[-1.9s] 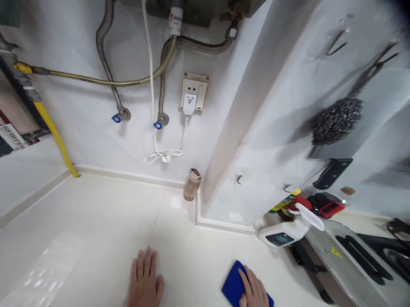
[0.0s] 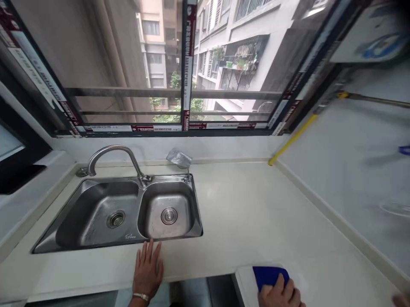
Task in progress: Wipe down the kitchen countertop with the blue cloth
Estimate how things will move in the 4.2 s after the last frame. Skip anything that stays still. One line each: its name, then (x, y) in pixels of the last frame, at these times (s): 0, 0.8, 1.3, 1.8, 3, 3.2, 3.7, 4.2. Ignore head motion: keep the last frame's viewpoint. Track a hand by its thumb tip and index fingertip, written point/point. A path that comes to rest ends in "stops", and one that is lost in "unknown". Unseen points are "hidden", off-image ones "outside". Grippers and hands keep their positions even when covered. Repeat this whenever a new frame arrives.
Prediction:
blue cloth: hidden (220, 205) (210, 229) (205, 205) (202, 196) (206, 209) (204, 178) (193, 173)
left hand: (160, 261)/(161, 244) (158, 265)/(160, 246) (108, 268)/(98, 264) (109, 259)/(96, 261) (109, 260)/(96, 261) stops

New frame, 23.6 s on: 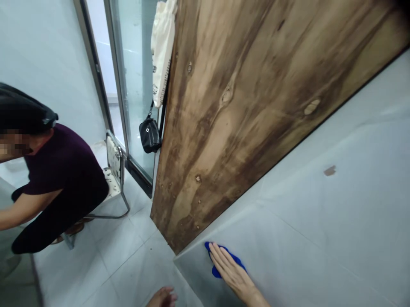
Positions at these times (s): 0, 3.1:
left hand: (176, 286)/(173, 290) (245, 203)/(229, 182)

